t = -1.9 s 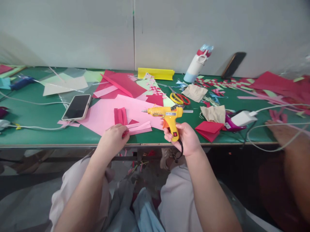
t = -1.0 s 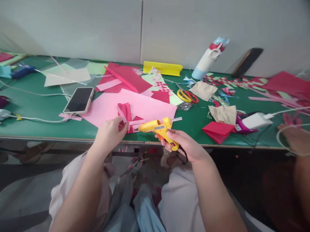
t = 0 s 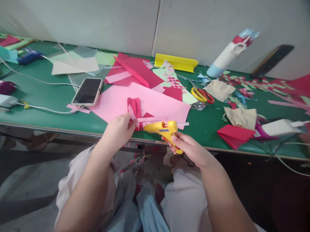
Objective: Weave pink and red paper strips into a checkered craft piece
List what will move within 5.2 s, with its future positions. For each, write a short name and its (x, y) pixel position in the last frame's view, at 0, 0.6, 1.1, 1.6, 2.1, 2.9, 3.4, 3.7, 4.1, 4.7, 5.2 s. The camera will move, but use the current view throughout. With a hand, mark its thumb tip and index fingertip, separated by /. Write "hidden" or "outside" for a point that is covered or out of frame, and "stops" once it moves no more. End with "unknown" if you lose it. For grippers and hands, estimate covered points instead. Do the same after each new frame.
right hand: (170, 135)/(168, 144) (169, 137)/(165, 142) (169, 137)/(168, 145) (170, 134)/(169, 143) (169, 133)/(166, 142) (167, 134)/(168, 144) (168, 134)/(168, 144) (168, 134)/(169, 144) (168, 133)/(166, 141) (171, 130)/(164, 136) (174, 129)/(167, 135)

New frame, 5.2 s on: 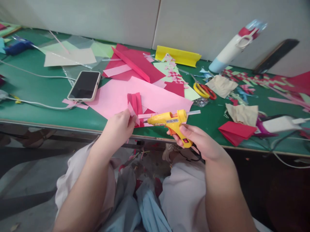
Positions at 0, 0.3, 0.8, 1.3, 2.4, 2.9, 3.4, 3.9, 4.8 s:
yellow hot glue gun: (173, 122) (181, 119) (181, 118) (189, 121) (193, 120) (193, 119) (191, 118) (191, 118) (189, 118)
left hand: (134, 117)/(132, 123) (134, 117)/(132, 123) (136, 117)/(133, 123) (134, 119)/(137, 122) (134, 127)/(141, 128) (136, 129)/(141, 129) (137, 129)/(140, 129) (138, 129)/(141, 129) (134, 127)/(139, 128)
right hand: (178, 126)/(169, 131) (187, 122)/(175, 130) (189, 122)/(177, 129) (197, 124)/(184, 131) (202, 123)/(187, 131) (202, 123)/(187, 130) (200, 122)/(186, 131) (201, 122)/(186, 130) (198, 121)/(183, 130)

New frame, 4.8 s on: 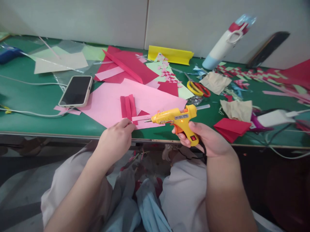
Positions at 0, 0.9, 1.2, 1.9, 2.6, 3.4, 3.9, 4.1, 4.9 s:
yellow hot glue gun: (180, 119) (179, 118) (180, 114) (180, 102) (171, 96) (175, 94) (173, 87) (171, 87) (160, 116)
pink paper strip: (137, 119) (137, 119) (137, 119) (137, 119) (137, 119) (145, 114) (144, 106) (142, 105) (130, 110)
left hand: (128, 131)/(133, 131) (97, 120)/(102, 118) (117, 121)/(126, 119) (131, 122)/(133, 124) (130, 122)/(132, 121) (130, 122)/(132, 122) (139, 120)/(132, 122) (136, 117)/(132, 121) (131, 118)/(128, 122)
right hand: (189, 122)/(176, 131) (187, 120)/(175, 128) (188, 118)/(176, 125) (186, 106)/(173, 114) (175, 99)/(165, 107) (181, 94)/(169, 103) (181, 90)/(163, 97) (180, 90)/(161, 97) (164, 116)/(158, 127)

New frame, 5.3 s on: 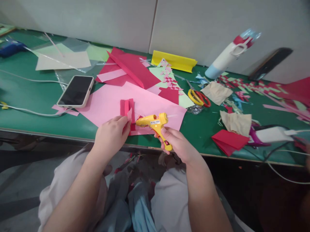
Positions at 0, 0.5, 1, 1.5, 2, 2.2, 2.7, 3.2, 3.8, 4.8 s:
yellow hot glue gun: (156, 125) (156, 125) (156, 126) (152, 126) (152, 125) (153, 126) (154, 126) (153, 124) (154, 126) (170, 118)
right hand: (159, 127)/(156, 136) (160, 128)/(158, 139) (158, 129)/(158, 141) (155, 132)/(157, 142) (155, 130)/(156, 141) (156, 130)/(156, 141) (157, 130)/(157, 142) (157, 130)/(157, 141) (157, 131)/(157, 142) (174, 120)/(168, 130)

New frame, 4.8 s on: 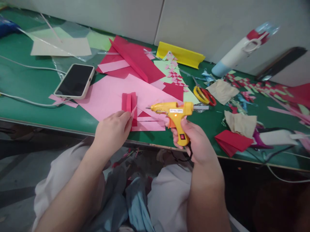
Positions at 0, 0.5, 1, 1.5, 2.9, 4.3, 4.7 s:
yellow hot glue gun: (175, 115) (192, 108) (187, 108) (184, 107) (181, 110) (178, 111) (175, 110)
pink paper strip: (134, 111) (140, 119) stops
left hand: (130, 120)/(127, 124) (130, 123)/(132, 123) (131, 127)/(133, 125) (132, 127)/(134, 124) (132, 125)/(135, 123) (100, 115)/(113, 114) (123, 116)/(124, 109)
right hand: (180, 117)/(172, 128) (200, 110)/(182, 118) (193, 111)/(180, 120) (189, 112)/(176, 121) (187, 113)/(176, 124) (184, 114)/(171, 123) (183, 114)/(171, 124)

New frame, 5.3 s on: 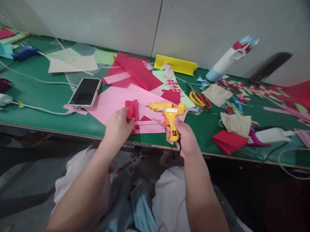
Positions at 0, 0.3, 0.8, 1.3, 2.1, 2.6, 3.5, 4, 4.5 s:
yellow hot glue gun: (170, 113) (171, 113) (173, 114) (174, 113) (163, 119) (160, 119) (151, 119) stops
red paper strip: (132, 111) (131, 112) (131, 110) (129, 111) (127, 113) (127, 120) (130, 124) stops
left hand: (132, 118)/(129, 109) (135, 118)/(130, 114) (135, 114)/(127, 111) (131, 114)/(127, 112) (131, 118)/(127, 119) (128, 126)/(124, 131) (126, 136)/(133, 134) (126, 136)/(132, 135) (127, 134)/(132, 132)
right hand: (176, 115)/(167, 125) (177, 116)/(168, 125) (179, 115)/(170, 126) (178, 116)/(168, 124) (167, 121)/(160, 131) (164, 119)/(160, 131) (154, 118)/(155, 131) stops

